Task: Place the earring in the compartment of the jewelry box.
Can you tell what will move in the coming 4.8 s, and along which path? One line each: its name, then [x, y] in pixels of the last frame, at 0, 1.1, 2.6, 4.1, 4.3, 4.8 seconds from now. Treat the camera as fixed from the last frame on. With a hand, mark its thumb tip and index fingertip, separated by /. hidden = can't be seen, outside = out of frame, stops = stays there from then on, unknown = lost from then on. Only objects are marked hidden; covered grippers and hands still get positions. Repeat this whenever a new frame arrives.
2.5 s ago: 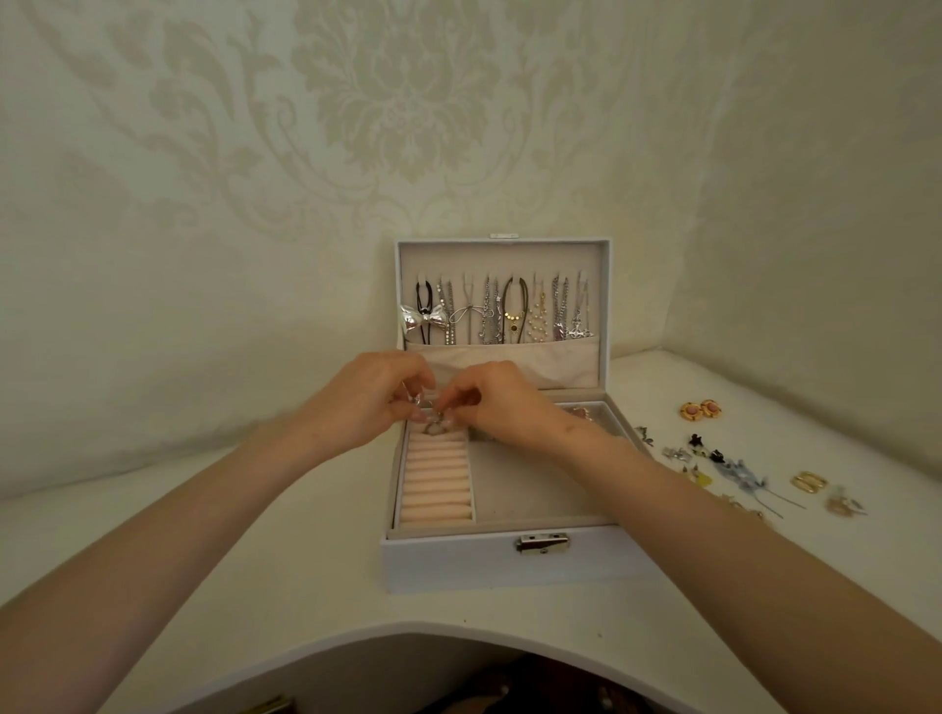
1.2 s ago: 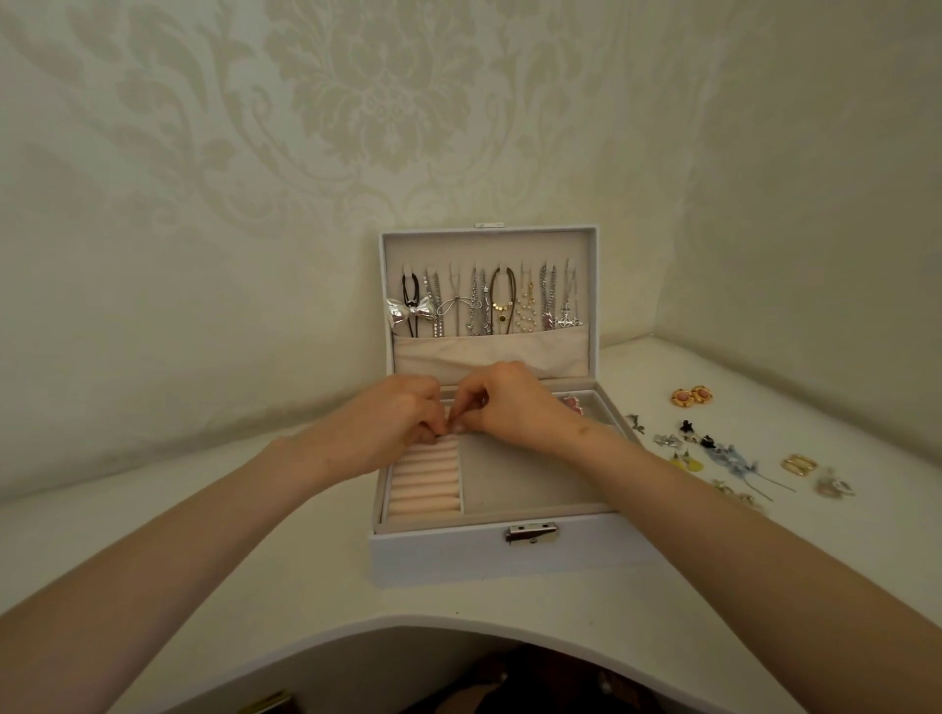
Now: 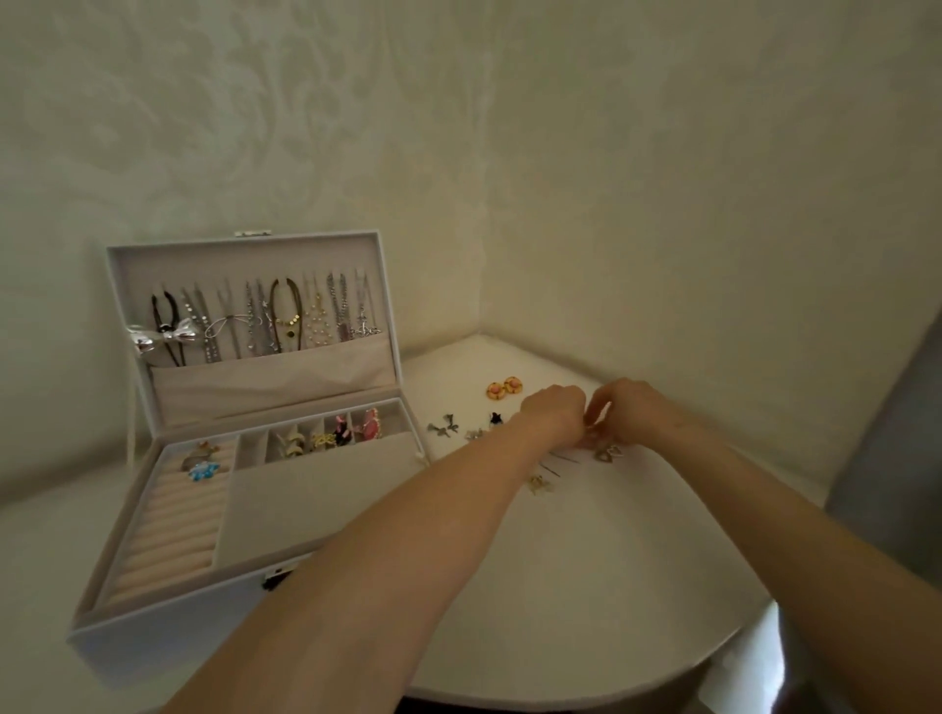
gold hoop earring: hidden [331, 423] hidden hidden [386, 458] [386, 458]
gold hoop earring: hidden [423, 423] [405, 449] hidden [403, 453] [403, 453]
pearl hoop earring: [603, 456] [603, 456] [603, 456] [508, 381] [301, 368] [245, 424]
pearl hoop earring: [614, 449] [614, 449] [614, 449] [533, 397] [388, 391] [255, 453]
left hand: [599, 435]/[574, 425] [330, 399]/[344, 402] [362, 427]/[381, 413] [510, 385]/[509, 368] [329, 367]/[335, 364] [261, 414]/[276, 400]
right hand: [592, 436]/[587, 425] [428, 420]/[418, 418] [398, 447]/[388, 437] [536, 400]/[537, 392] [391, 390]/[385, 380] [260, 447]/[251, 430]

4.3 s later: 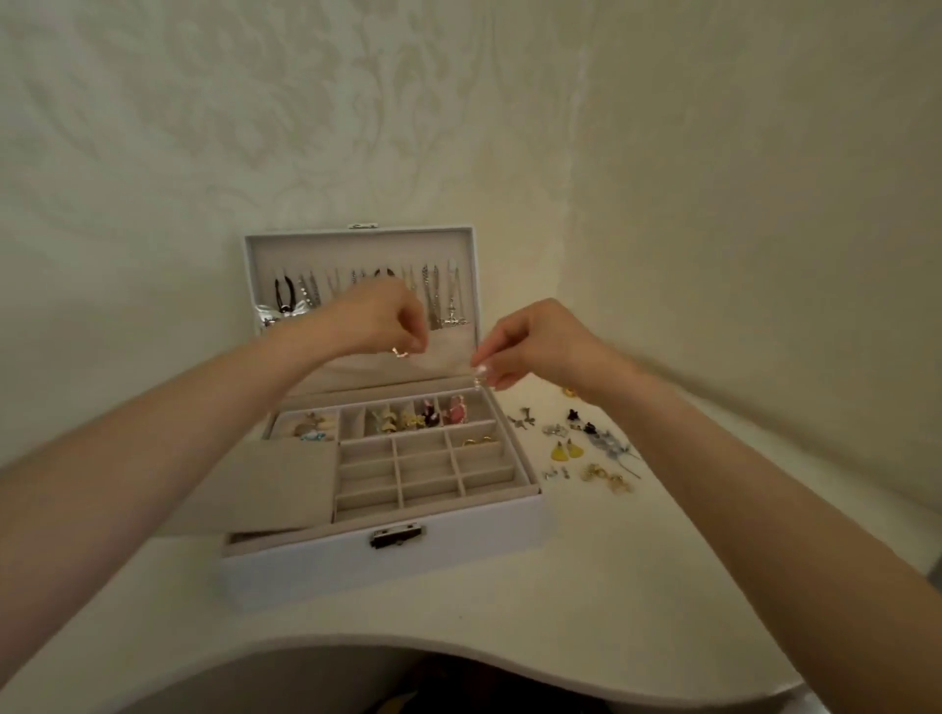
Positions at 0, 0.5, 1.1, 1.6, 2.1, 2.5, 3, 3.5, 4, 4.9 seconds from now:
pearl hoop earring: [400, 352] [344, 400] [363, 406] [358, 406] [352, 428] stops
pearl hoop earring: [480, 378] [352, 427] stops
small silver earring: [549, 430] hidden hidden hidden hidden hidden hidden [550, 413] [405, 444] [405, 449]
small silver earring: [559, 430] hidden hidden hidden hidden hidden [552, 429] [565, 407] [424, 437] [418, 445]
left hand: [423, 353]/[429, 350] [358, 392]/[371, 380] [365, 409]/[374, 402] [360, 405]/[367, 388] [348, 392]/[363, 381] [429, 383]/[432, 373] [538, 418]/[537, 396] [555, 410]/[552, 403] [412, 434]/[411, 430] [519, 394]/[520, 387]
right hand: [482, 377]/[478, 367] [360, 421]/[352, 405] [381, 392]/[371, 389] [365, 405]/[361, 399] [366, 387]/[361, 390] [463, 361]/[461, 360] [549, 429]/[547, 415] [568, 401]/[562, 403] [425, 432]/[421, 420] [533, 405]/[538, 406]

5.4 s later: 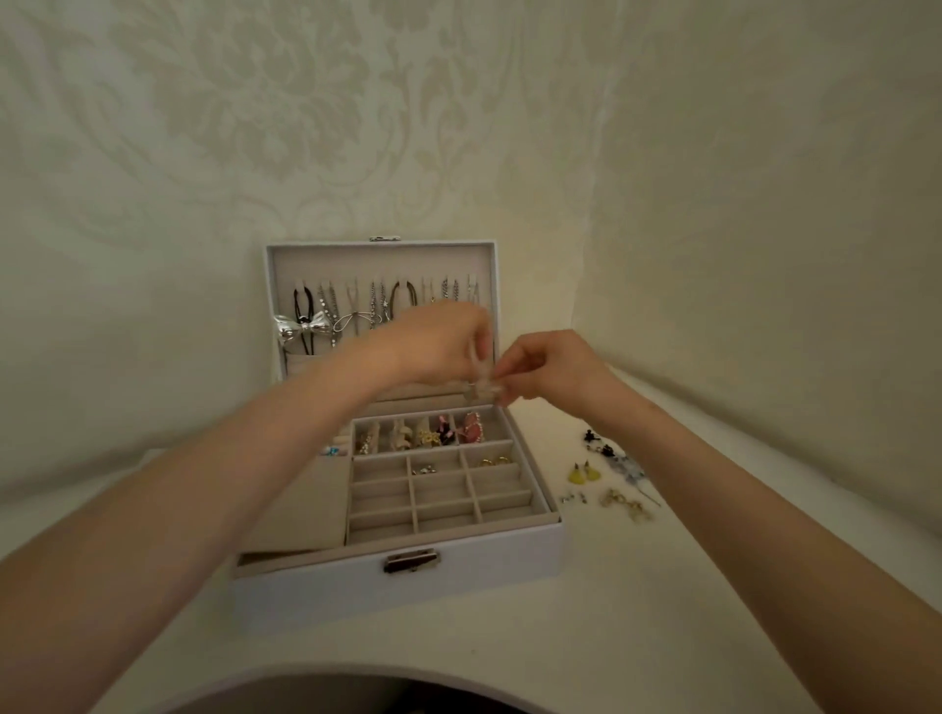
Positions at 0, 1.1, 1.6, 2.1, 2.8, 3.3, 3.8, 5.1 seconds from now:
silver bow earring: [477, 389] hidden hidden hidden [380, 473] [380, 473] hidden hidden
silver bow earring: [493, 390] hidden hidden hidden [393, 471] [393, 471] hidden hidden
yellow drop earring: [577, 476] [577, 477] [561, 431] [503, 487] stops
yellow drop earring: [592, 473] [593, 474] [578, 439] [516, 486] stops
gold dangling earring: [612, 498] [612, 498] [612, 498] [612, 498] [612, 498] [622, 496] [557, 431] hidden
gold dangling earring: [637, 509] [637, 509] [637, 509] [637, 509] [646, 506] [639, 510] [629, 484] hidden
left hand: [484, 369]/[490, 351] [585, 461]/[572, 439] [563, 418]/[555, 413] [560, 436]/[549, 421] [620, 473]/[618, 460] [623, 495]/[622, 483] [565, 427]/[563, 419] [585, 431]/[586, 417]
right hand: [494, 392]/[495, 381] [590, 471]/[581, 457] [570, 430]/[573, 431] [593, 456]/[590, 440] [647, 504]/[644, 497] [639, 519]/[639, 503] [627, 487]/[630, 485] [624, 465]/[642, 458]

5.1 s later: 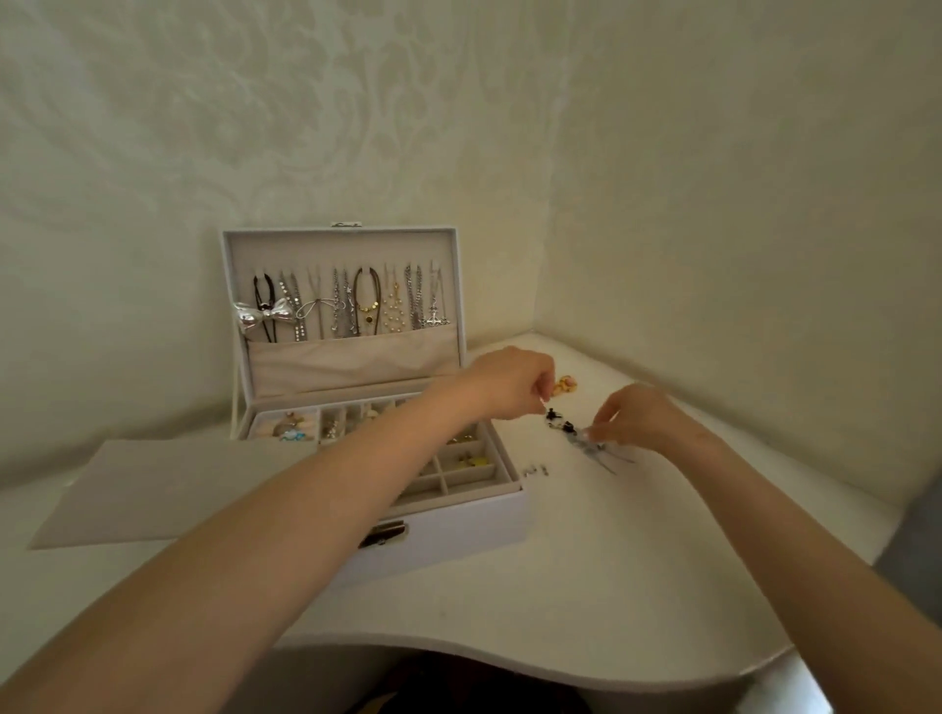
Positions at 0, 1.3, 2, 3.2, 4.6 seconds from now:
beige inner cover flap: [155, 487] [155, 487] [155, 487] [155, 487] [216, 491]
black flower earrings: [559, 421] [422, 432] [411, 497] stops
pale blue tassel earrings: [589, 445] [459, 479] [466, 482] stops
orange round earring: [551, 387] [551, 387] [551, 389] [326, 507] [336, 509]
orange round earring: [567, 384] [567, 384] [567, 384] [364, 456] [373, 501]
left hand: [545, 408]/[546, 395] [429, 440]/[422, 435] [446, 487]/[431, 477] [353, 501]/[341, 485] [205, 458]/[156, 438]
right hand: [583, 440]/[599, 432] [463, 478]/[459, 471] [543, 402]/[551, 371] [368, 472]/[352, 452] [467, 467]/[462, 457]

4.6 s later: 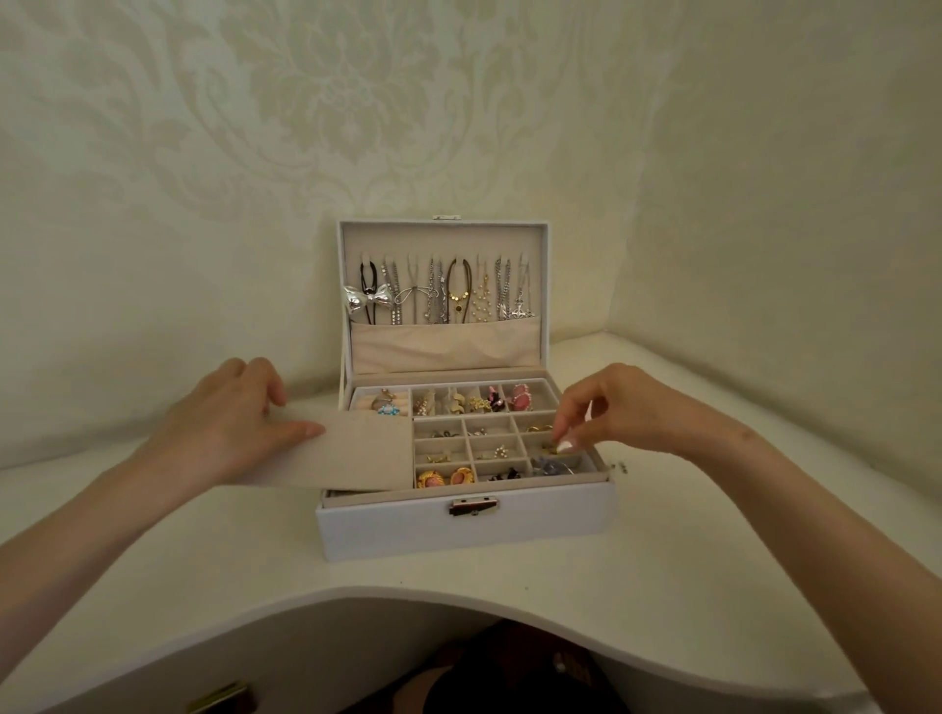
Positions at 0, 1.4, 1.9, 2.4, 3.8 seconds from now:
beige inner cover flap: [331, 450] [343, 393] [411, 377] [516, 446] [581, 438]
left hand: [317, 422]/[279, 401] [301, 301]/[297, 290] [408, 264]/[398, 281] [473, 477]/[492, 425] [612, 482]/[603, 450]
right hand: [553, 454]/[551, 443] [551, 469]/[544, 472] [558, 447]/[542, 453] [553, 435]/[543, 400] [617, 469]/[622, 461]

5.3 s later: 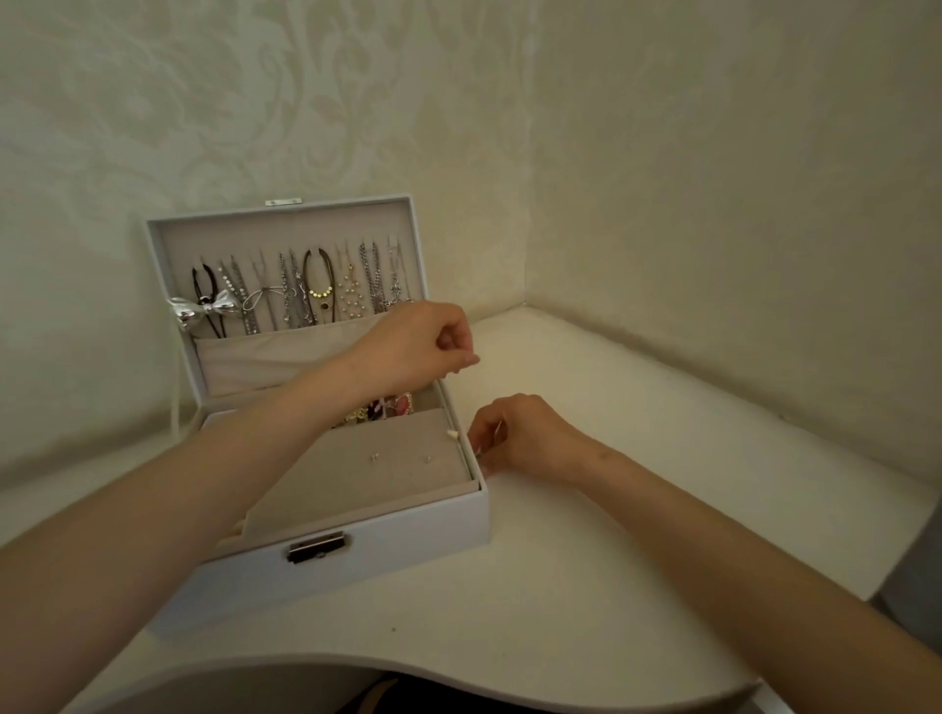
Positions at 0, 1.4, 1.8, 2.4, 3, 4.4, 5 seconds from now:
small cluster of silver studs: hidden [413, 482] [427, 467] stops
tiny silver stud earring: hidden hidden [476, 412] [343, 470] [343, 463] hidden hidden
right hand: [473, 473]/[466, 453] [413, 470]/[410, 466] [500, 411]/[495, 397] [492, 453]/[494, 446] [478, 451]/[465, 455] [359, 405]/[346, 399] [316, 432]/[297, 410]

